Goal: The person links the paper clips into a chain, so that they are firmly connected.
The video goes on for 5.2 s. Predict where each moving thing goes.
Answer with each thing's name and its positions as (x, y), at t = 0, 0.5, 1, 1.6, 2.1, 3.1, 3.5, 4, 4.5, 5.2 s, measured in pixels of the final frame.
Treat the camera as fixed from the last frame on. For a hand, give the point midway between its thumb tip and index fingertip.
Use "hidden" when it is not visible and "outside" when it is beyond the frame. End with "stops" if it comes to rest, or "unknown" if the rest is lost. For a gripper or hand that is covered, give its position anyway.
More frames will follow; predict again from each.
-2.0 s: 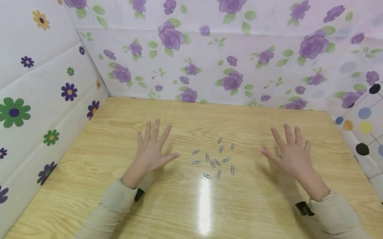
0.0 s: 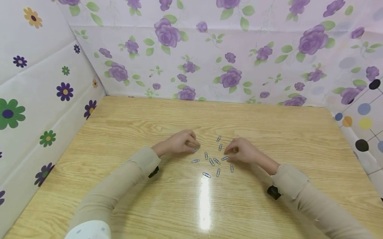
blue paper clip: (196, 150) (196, 149) (196, 149) (198, 147) (198, 145) (211, 149) (211, 149) (211, 149) (210, 148) (209, 150)
blue paper clip: (225, 158) (225, 159) (225, 157) (225, 152) (226, 148) (216, 147) (214, 148) (216, 149) stops
left hand: (195, 149) (195, 150) (194, 150) (195, 147) (196, 143) (206, 149) (207, 149) (206, 150) (205, 148) (209, 151)
right hand: (222, 156) (223, 158) (221, 156) (221, 152) (222, 147) (215, 145) (213, 145) (214, 147) (215, 148) (216, 152)

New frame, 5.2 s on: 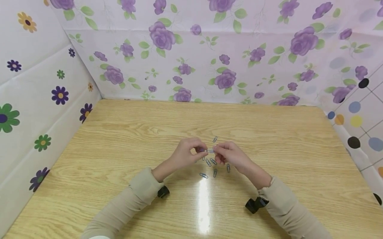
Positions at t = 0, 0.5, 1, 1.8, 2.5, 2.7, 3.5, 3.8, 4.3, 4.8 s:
blue paper clip: (228, 168) (228, 168) (228, 168) (228, 168) (229, 171) (228, 170) (225, 160) (222, 157) (213, 150) (209, 149)
right hand: (212, 152) (212, 152) (217, 156) (224, 165) (227, 167) (226, 167) (222, 159) (219, 155) (213, 149) (207, 148)

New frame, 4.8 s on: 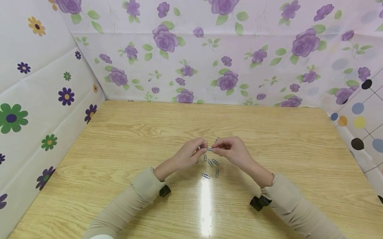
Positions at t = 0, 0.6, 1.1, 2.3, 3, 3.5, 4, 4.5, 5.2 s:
right hand: (209, 148) (211, 151) (212, 151) (215, 151) (215, 150) (213, 150) (217, 150) (225, 145) (226, 146)

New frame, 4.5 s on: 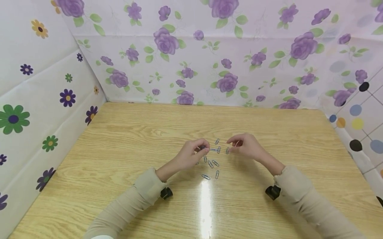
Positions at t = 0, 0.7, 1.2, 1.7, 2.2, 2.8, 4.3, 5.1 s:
blue paper clip: (227, 151) (227, 151) (227, 151) (228, 152) (229, 149) (230, 149) (215, 148) (215, 150)
right hand: (225, 146) (226, 147) (225, 149) (227, 151) (224, 149) (225, 147) (212, 146) (214, 150)

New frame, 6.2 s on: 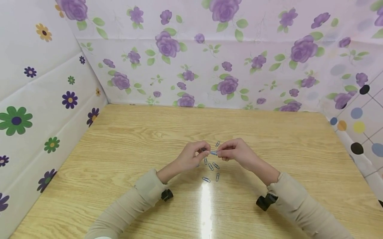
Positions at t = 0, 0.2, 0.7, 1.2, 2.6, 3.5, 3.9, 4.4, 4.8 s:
blue paper clip: (215, 153) (215, 154) (217, 154) (218, 152) (209, 142) (205, 137) stops
left hand: (207, 152) (207, 152) (206, 150) (206, 150) (203, 142) (199, 138) stops
right hand: (215, 152) (215, 153) (217, 152) (217, 150) (217, 139) (216, 145) (217, 143) stops

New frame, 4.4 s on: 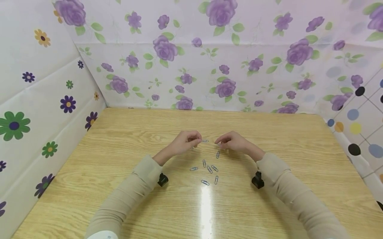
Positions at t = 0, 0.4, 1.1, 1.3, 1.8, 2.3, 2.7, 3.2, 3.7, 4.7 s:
blue paper clip: (219, 144) (220, 145) (219, 146) (217, 145) (211, 142) stops

